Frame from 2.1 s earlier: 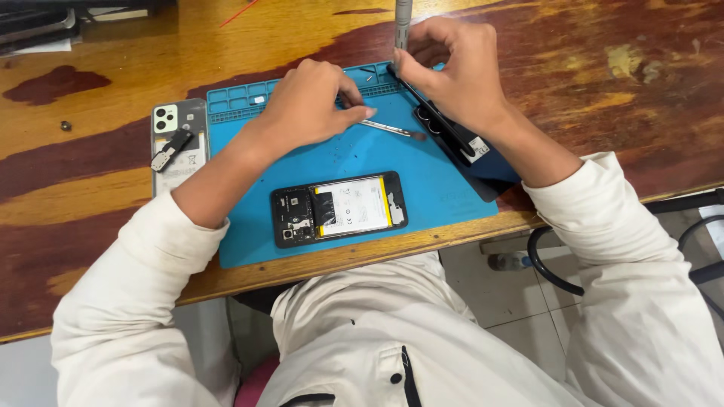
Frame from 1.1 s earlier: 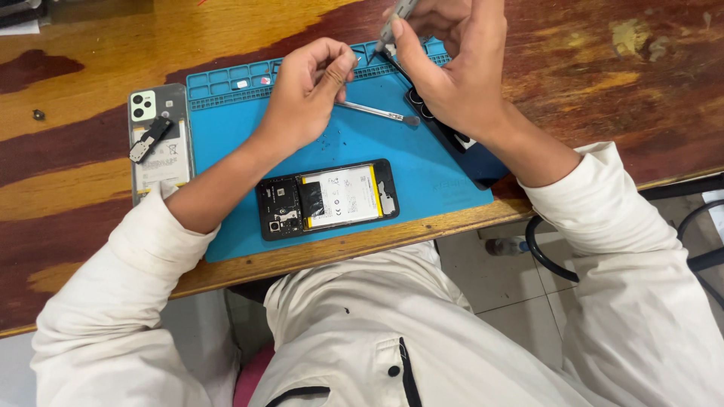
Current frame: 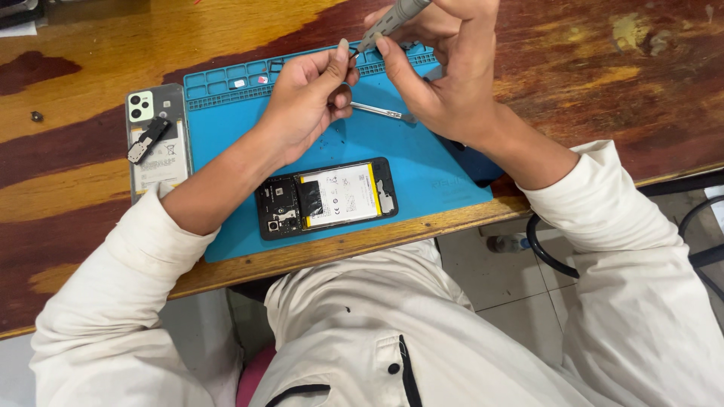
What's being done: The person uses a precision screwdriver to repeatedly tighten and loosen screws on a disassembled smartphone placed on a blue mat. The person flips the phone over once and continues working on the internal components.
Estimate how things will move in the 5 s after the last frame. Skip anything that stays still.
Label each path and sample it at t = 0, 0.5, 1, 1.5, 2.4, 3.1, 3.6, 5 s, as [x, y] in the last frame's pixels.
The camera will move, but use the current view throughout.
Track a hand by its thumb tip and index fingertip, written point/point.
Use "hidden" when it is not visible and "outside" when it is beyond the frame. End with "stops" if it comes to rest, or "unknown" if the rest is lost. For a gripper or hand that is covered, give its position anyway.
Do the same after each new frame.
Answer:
gray precision screwdriver: [390, 21] [364, 96] [358, 140] [357, 139] [371, 129] [413, 69] [416, 52] [366, 59]
left hand: [343, 46]/[353, 76] [346, 164]/[362, 162] [353, 187]/[364, 184] [351, 182]/[354, 177] [335, 191]/[348, 155] [407, 180]/[406, 160] [397, 137]/[385, 133] [317, 74]/[325, 98]
right hand: [387, 42]/outside [369, 123]/[366, 50] [370, 157]/[346, 107] [368, 160]/[356, 119] [369, 111]/[384, 97] [434, 19]/[426, 39] outside/[456, 28] [387, 43]/[393, 27]

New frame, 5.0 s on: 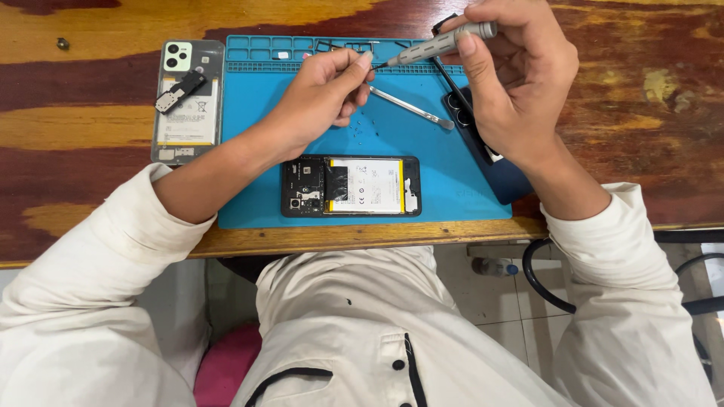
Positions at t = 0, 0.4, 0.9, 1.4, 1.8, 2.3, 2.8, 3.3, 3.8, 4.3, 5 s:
gray precision screwdriver: [434, 47] [433, 47] [431, 49] [444, 55] [438, 74] [425, 111] [412, 134] [405, 144] [405, 148] [412, 148] [405, 146]
left hand: [367, 58]/[368, 86] [366, 56]/[367, 86] [367, 63]/[365, 89] [387, 103]/[385, 111] [400, 162]/[400, 138] [384, 220]/[401, 171] [379, 227]/[394, 180] [381, 226]/[396, 181] [381, 226]/[399, 174] [382, 191]/[394, 158] [349, 112]/[355, 101]
right hand: [463, 34]/[474, 17] [458, 38]/[468, 22] [446, 42]/[464, 16] [453, 48]/[501, 17] [440, 59]/[473, 30] [423, 101]/[455, 79] [412, 126]/[435, 100] [406, 147]/[420, 124] [417, 170]/[419, 138] [427, 158]/[433, 140] [422, 167]/[432, 142]

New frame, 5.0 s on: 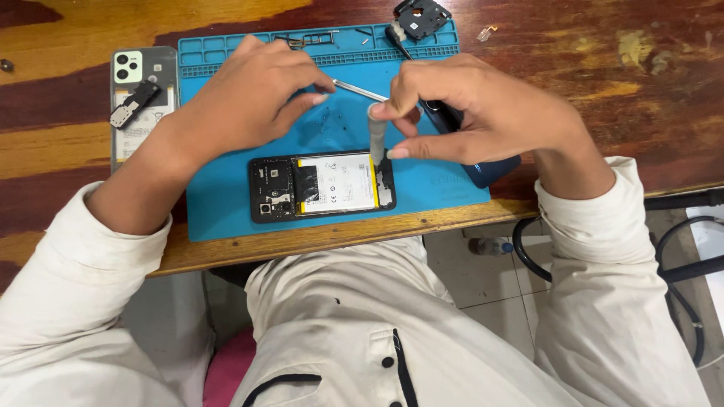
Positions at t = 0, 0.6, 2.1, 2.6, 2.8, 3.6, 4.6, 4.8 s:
gray precision screwdriver: [377, 136] [378, 138] [405, 44] [402, 45] [404, 44] [404, 45] [406, 72] [396, 93]
left hand: [319, 105]/[325, 93] [329, 112]/[328, 102] [346, 72]/[347, 102] [343, 72]/[344, 100] [339, 69]/[341, 98] [341, 74]/[342, 100] [378, 138]/[377, 127] [384, 149]/[379, 143]
right hand: [397, 156]/[404, 129] [398, 155]/[401, 128] [414, 45]/[459, 18] [408, 44]/[454, 20] [410, 44]/[459, 22] [410, 47]/[454, 24] [407, 66]/[444, 40] [395, 92]/[415, 68]

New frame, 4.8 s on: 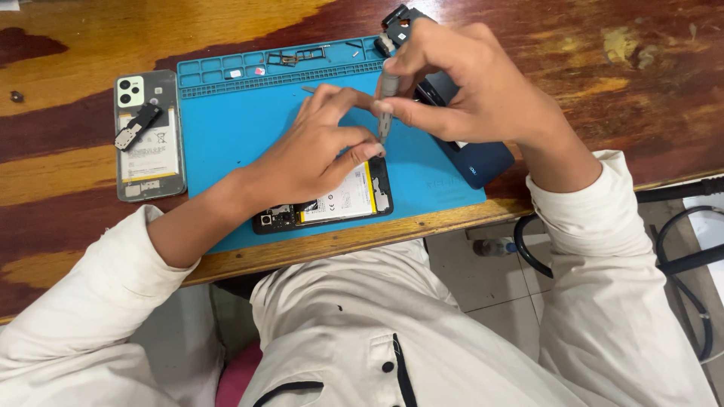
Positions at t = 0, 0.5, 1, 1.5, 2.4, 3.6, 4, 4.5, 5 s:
gray precision screwdriver: [386, 104] [380, 118] [377, 129] [375, 131] [381, 126] [393, 85] [387, 100] [389, 62] [398, 62]
left hand: [378, 158]/[374, 152] [371, 167]/[373, 158] [370, 169]/[372, 156] [320, 127]/[324, 108] [325, 128]/[323, 110] [345, 122]/[333, 114] [366, 164]/[359, 156] [332, 94]/[341, 111] [329, 84]/[336, 113]
right hand: [385, 104]/[403, 79] [383, 123]/[396, 98] [381, 140]/[397, 118] [386, 146]/[394, 122] [403, 146]/[410, 113] [395, 90]/[394, 65] [390, 102]/[395, 69] [420, 45]/[441, 19] [412, 62]/[453, 50]

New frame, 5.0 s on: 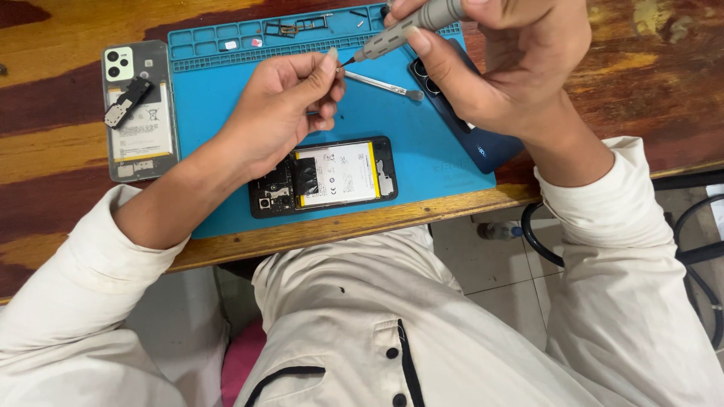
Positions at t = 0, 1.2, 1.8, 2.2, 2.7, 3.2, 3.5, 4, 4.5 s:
gray precision screwdriver: [405, 31] [434, 77] [416, 157] [415, 161] [410, 176] [425, 178] [436, 195] [443, 187] [461, 149]
left hand: [330, 57]/[337, 88] [364, 139]/[372, 142] [377, 249]/[389, 200] [378, 242]/[387, 195] [378, 241]/[392, 172] [306, 229]/[230, 128] [324, 227]/[275, 139] [368, 216]/[367, 166] [346, 225]/[347, 174]
right hand: [420, 31]/[467, 16] [437, 81]/[476, 48] [417, 165]/[442, 144] [414, 179]/[427, 152] [407, 213]/[419, 176] [425, 207]/[447, 172] [437, 215]/[471, 192] [429, 203]/[469, 179] [450, 155]/[522, 132]

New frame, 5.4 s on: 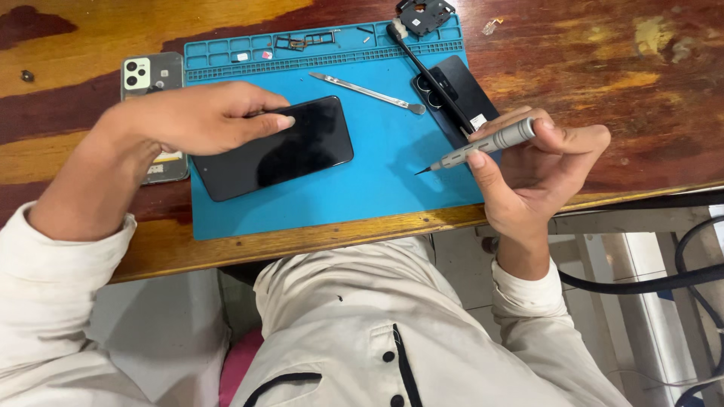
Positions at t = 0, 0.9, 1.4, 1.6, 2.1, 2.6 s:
gray precision screwdriver: [480, 147] [484, 142] [486, 143] [469, 147] [401, 184] [439, 167]
opened black smartphone with exposed battery: [274, 148] [235, 173] [247, 158] [259, 203] [257, 191] [187, 185]
left hand: [285, 123]/[264, 140] [258, 171]/[259, 161] [250, 165]/[243, 155] [284, 218]/[282, 220] [288, 211]/[277, 220] [202, 194]/[203, 192]
right hand: [471, 149]/[541, 136] [479, 141]/[541, 123] [480, 142]/[544, 126] [469, 148]/[527, 131] [405, 191]/[451, 173] [444, 168]/[495, 147]

